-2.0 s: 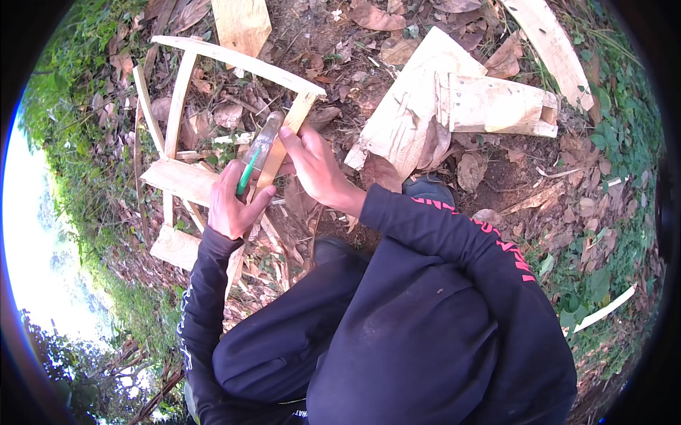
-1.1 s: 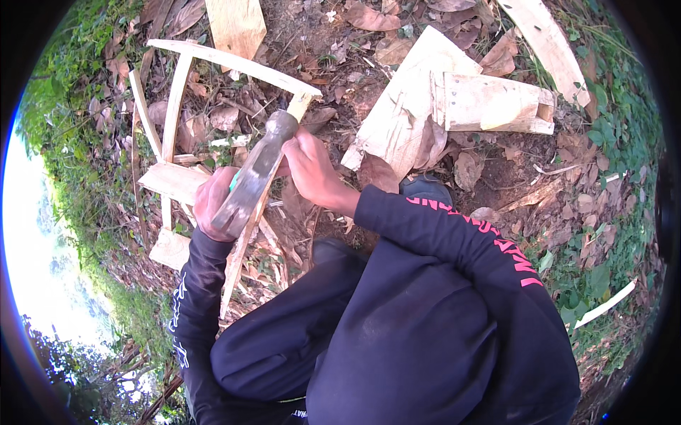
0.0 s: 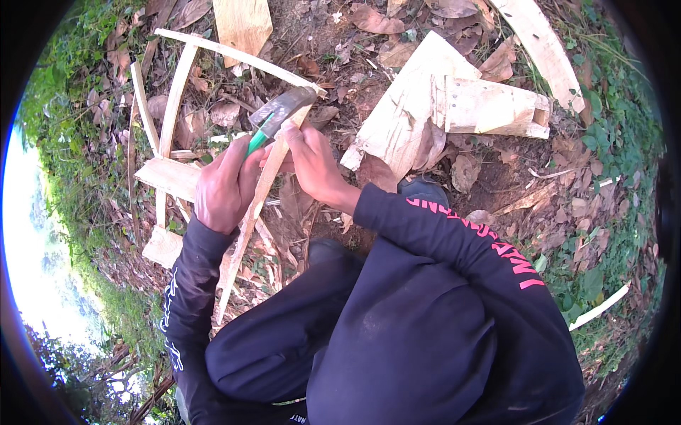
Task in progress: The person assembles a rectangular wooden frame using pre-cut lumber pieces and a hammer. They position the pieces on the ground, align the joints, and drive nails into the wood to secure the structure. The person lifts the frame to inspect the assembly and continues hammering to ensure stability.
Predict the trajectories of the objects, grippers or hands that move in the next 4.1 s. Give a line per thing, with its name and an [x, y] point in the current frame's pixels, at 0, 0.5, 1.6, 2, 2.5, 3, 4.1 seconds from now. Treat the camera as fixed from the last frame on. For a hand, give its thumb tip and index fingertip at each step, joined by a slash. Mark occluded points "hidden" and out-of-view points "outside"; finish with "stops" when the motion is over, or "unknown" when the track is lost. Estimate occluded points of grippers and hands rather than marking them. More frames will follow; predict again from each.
claw hammer with green handle: [254, 143] [249, 142] [217, 152] [258, 128] [260, 117] [272, 108] [244, 124]
left hand: [252, 157]/[247, 142] [243, 161]/[239, 142] [237, 148]/[235, 129] [254, 145]/[249, 135] [251, 133]/[248, 116] [264, 128]/[256, 122] [262, 131]/[254, 132]

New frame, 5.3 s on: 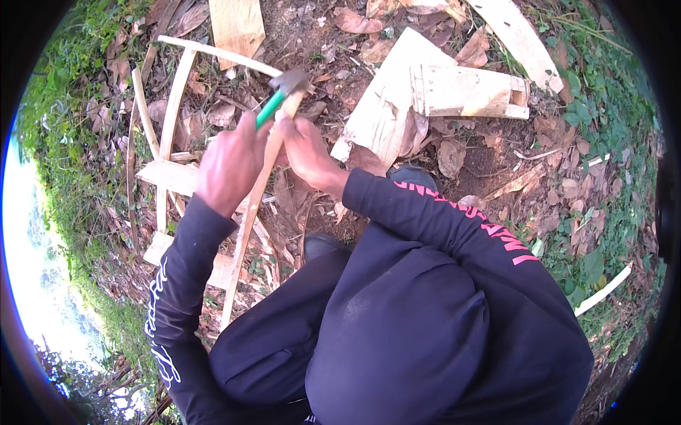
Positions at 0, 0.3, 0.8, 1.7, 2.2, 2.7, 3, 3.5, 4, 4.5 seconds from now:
claw hammer with green handle: [266, 110] [270, 102] [271, 95] [266, 108] [268, 117] [205, 173] [196, 270] [282, 301] [292, 273] [293, 274]
rectangular wooden frame with cross planks: [188, 181] [187, 174] [189, 175] [186, 179] [189, 180] [196, 181] [198, 185] stops
left hand: [257, 126]/[249, 118] [257, 123]/[256, 108] [262, 114]/[253, 118] [268, 118]/[251, 122] [270, 122]/[253, 130] [230, 171]/[210, 190] [212, 259]/[217, 269] [297, 290]/[300, 295] [310, 266]/[307, 266] [258, 284]/[259, 277]
right hand: [284, 107]/[275, 125] [284, 113]/[277, 128] [283, 112]/[275, 128] [289, 110]/[279, 125] [286, 111]/[277, 125] [285, 112]/[278, 129] [290, 116]/[279, 133] [340, 114]/[350, 115] [300, 154]/[258, 129] [287, 170]/[264, 170]

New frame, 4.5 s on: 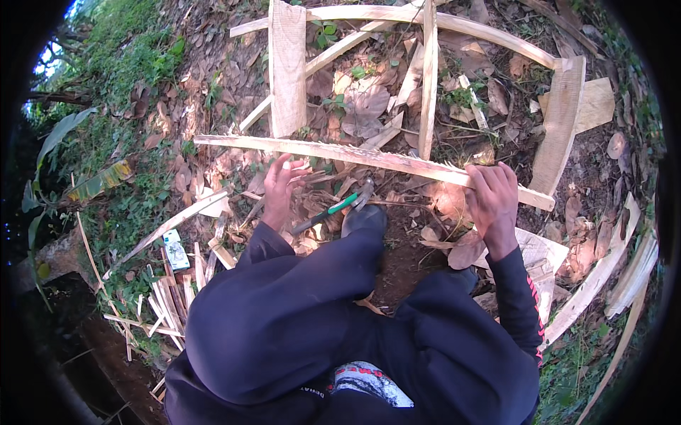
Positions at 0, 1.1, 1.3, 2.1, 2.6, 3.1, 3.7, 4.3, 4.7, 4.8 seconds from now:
rectangular wooden frame with cross planks: [429, 85] [429, 76] [425, 75] [431, 75] [432, 73] [428, 73] [425, 68] [427, 71] [417, 65] [418, 63]
left hand: [286, 165]/[291, 159] [274, 137]/[284, 137] [274, 138]/[283, 137] [273, 148]/[260, 144] [292, 132]/[292, 132] [282, 131]/[283, 130] [286, 141]/[285, 138] [381, 170]/[375, 146] [374, 155]/[381, 137] [373, 154]/[380, 136]
right hand: [469, 188]/[469, 167] [437, 176]/[436, 146] [439, 173]/[431, 147] [441, 173]/[427, 144] [440, 170]/[424, 145] [434, 170]/[422, 145] [428, 161]/[419, 143] [425, 168]/[422, 140] [414, 155]/[414, 138] [413, 153]/[414, 136]

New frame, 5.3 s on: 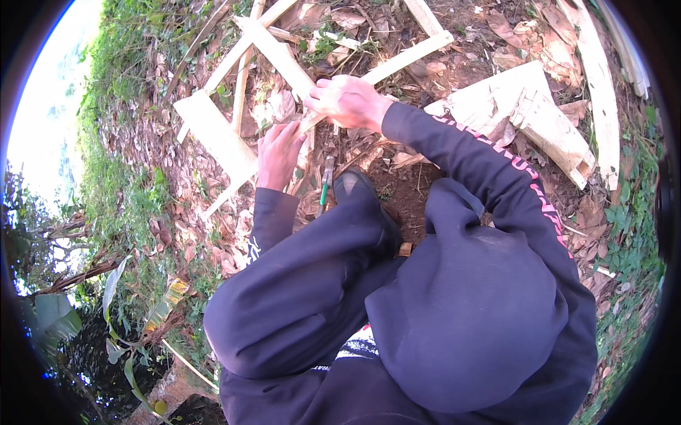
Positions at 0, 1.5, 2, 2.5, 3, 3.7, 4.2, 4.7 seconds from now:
rectangular wooden frame with cross planks: [280, 58] [281, 65] [281, 64] [253, 55] hidden hidden [48, 84] [45, 107]
left hand: [303, 137]/[297, 122] [329, 126]/[317, 106] [330, 118]/[320, 109] [304, 111]/[293, 102] [51, 153]/[61, 137] [49, 143]/[53, 120] [59, 146]/[63, 124] [53, 167]/[56, 145]
right hand: [322, 113]/[309, 103] [353, 79]/[355, 63] [443, 63]/[448, 39] [443, 2]/outside unknown

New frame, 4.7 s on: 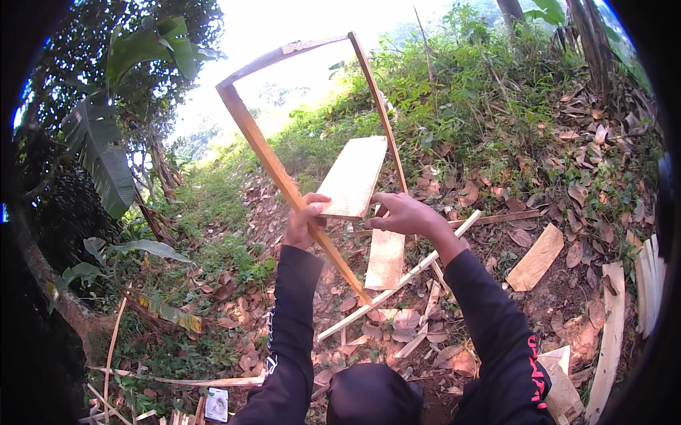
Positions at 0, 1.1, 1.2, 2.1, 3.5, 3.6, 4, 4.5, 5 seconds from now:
left hand: [318, 206]/[327, 200] [314, 204]/[320, 197] [314, 204]/[320, 197] [313, 204]/[319, 197] [303, 201]/[310, 194] stops
right hand: [369, 223]/[375, 201] [459, 177]/[460, 171] [458, 176]/[459, 171] [463, 176]/[463, 170] [463, 183]/[466, 184] stops

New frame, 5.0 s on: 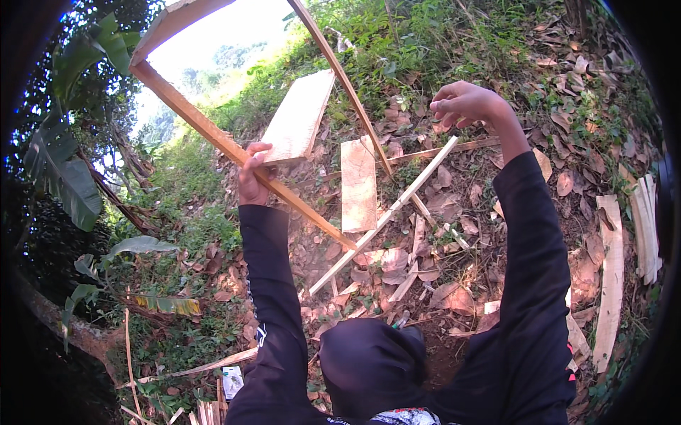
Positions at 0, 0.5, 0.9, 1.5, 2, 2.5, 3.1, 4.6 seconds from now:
rectangular wooden frame with cross planks: [298, 117] [294, 117] [299, 115] [297, 120] [300, 119] [308, 120] [491, 168] [516, 234]
left hand: [257, 157]/[265, 147] [255, 157]/[263, 148] [256, 154]/[263, 143] [258, 157]/[266, 148] [261, 158]/[268, 148] [273, 160]/[281, 150] [488, 239]/[486, 224] [497, 284]/[511, 267]
right hand: [431, 105]/[436, 108] [440, 109]/[445, 113] [497, 158]/[500, 162] [508, 163]/[510, 166] [508, 162]/[509, 166] [503, 145]/[505, 149] [506, 234]/[501, 219] [555, 360]/[586, 328]

